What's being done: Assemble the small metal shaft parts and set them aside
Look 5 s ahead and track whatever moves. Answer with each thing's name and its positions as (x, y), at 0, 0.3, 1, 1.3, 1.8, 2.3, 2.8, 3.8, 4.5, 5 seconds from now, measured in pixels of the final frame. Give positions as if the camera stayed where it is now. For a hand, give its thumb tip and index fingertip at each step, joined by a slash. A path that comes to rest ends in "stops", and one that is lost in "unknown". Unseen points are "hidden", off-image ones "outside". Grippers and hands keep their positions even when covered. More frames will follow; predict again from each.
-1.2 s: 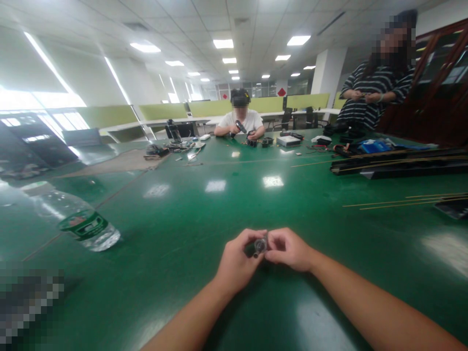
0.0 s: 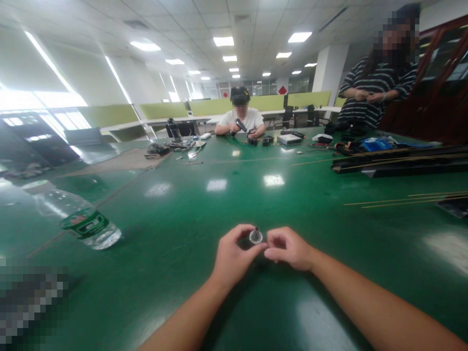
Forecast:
small metal shaft assembly with round collar: (255, 236) (256, 238) (250, 241) (250, 242) (254, 243) (254, 244) (252, 243) (248, 238) stops
left hand: (265, 244)/(258, 233) (261, 246)/(259, 235) (255, 248)/(256, 235) (254, 247)/(254, 237) (257, 249)/(257, 240) (257, 249)/(256, 240) (257, 248)/(254, 239) (251, 244)/(250, 235) (249, 242)/(247, 233) (248, 242)/(247, 233)
right hand: (263, 255)/(275, 254) (268, 241)/(278, 246) (279, 225)/(278, 223) (266, 251)/(261, 234) (263, 250)/(259, 245) (262, 249)/(260, 246) (262, 248)/(261, 244) (262, 242)/(262, 241) (265, 241)/(264, 238) (266, 239)/(266, 237)

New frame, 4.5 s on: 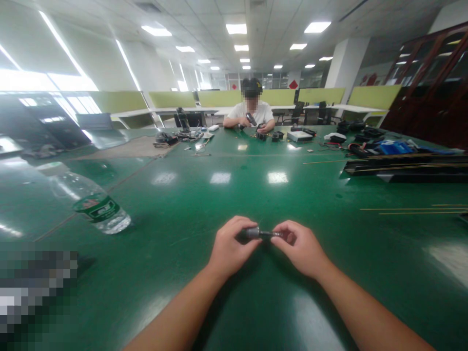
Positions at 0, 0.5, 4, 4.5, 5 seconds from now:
right hand: (275, 239)/(274, 235) (276, 237)/(276, 235) (275, 241)/(277, 246) (275, 241)/(276, 245) (277, 244)/(282, 249)

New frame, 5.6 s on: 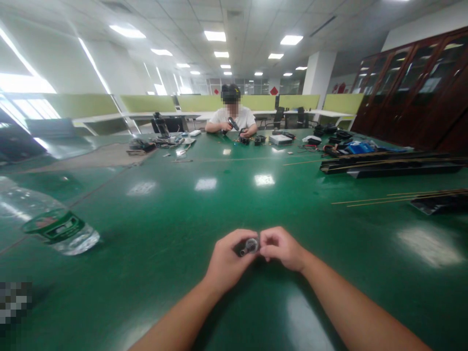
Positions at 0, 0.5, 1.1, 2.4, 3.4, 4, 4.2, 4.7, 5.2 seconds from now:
left hand: (257, 250)/(257, 241) (257, 250)/(260, 241) (264, 254)/(259, 245) (266, 254)/(256, 251) (258, 250)/(258, 241) (252, 245)/(252, 228) (251, 245)/(252, 234) (252, 248)/(255, 235) (252, 249)/(256, 237)
right hand: (258, 253)/(266, 254) (258, 254)/(267, 256) (257, 254)/(269, 256) (256, 251)/(267, 256) (254, 254)/(266, 255) (264, 245)/(258, 227) (260, 247)/(255, 239) (258, 245)/(256, 242) (258, 246)/(258, 244)

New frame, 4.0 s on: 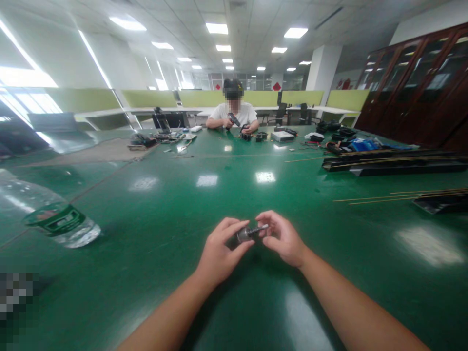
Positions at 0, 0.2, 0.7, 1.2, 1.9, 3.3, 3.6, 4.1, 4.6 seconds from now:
small metal shaft assembly with round collar: (246, 234) (248, 237) (250, 238) (249, 240) (249, 239) (244, 236) (242, 235) (239, 233) (224, 212)
left hand: (251, 241)/(251, 224) (250, 241)/(251, 230) (251, 243)/(254, 231) (251, 245)/(256, 233) (250, 244)/(253, 233) (245, 241)/(248, 229) (244, 240)/(247, 229) (243, 238)/(245, 226) (230, 217)/(226, 213)
right hand: (263, 241)/(257, 223) (259, 243)/(254, 235) (257, 241)/(255, 238) (257, 242)/(257, 241) (258, 241)/(257, 240) (258, 239)/(260, 236) (258, 237)/(260, 235) (261, 234)/(264, 232) (279, 207)/(282, 224)

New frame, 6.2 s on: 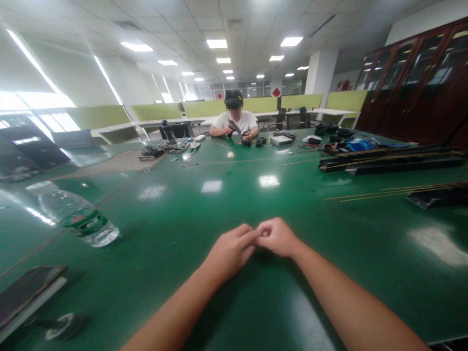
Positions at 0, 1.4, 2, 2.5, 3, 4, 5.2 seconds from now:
small metal shaft assembly with round collar: (62, 326) (62, 326) (164, 261) (208, 233) (251, 239) (247, 236) (246, 233)
right hand: (251, 240)/(254, 241) (249, 242)/(250, 243) (249, 243)/(250, 243) (255, 242)/(254, 234) (261, 246)/(260, 243) (261, 244)/(258, 241) (258, 241)/(257, 236)

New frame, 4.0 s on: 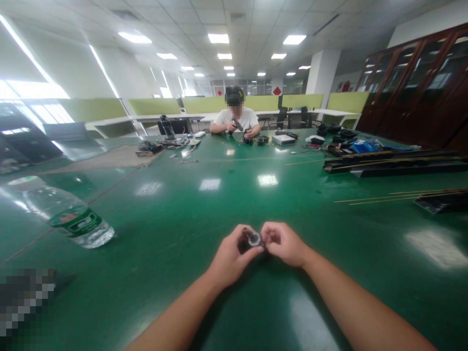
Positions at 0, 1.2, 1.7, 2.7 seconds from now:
left hand: (261, 247)/(256, 239) (256, 242)/(258, 227) (256, 244)/(258, 231) (254, 246)/(259, 235)
right hand: (268, 248)/(265, 245) (264, 244)/(263, 240) (263, 243)/(259, 233) (260, 243)/(259, 242)

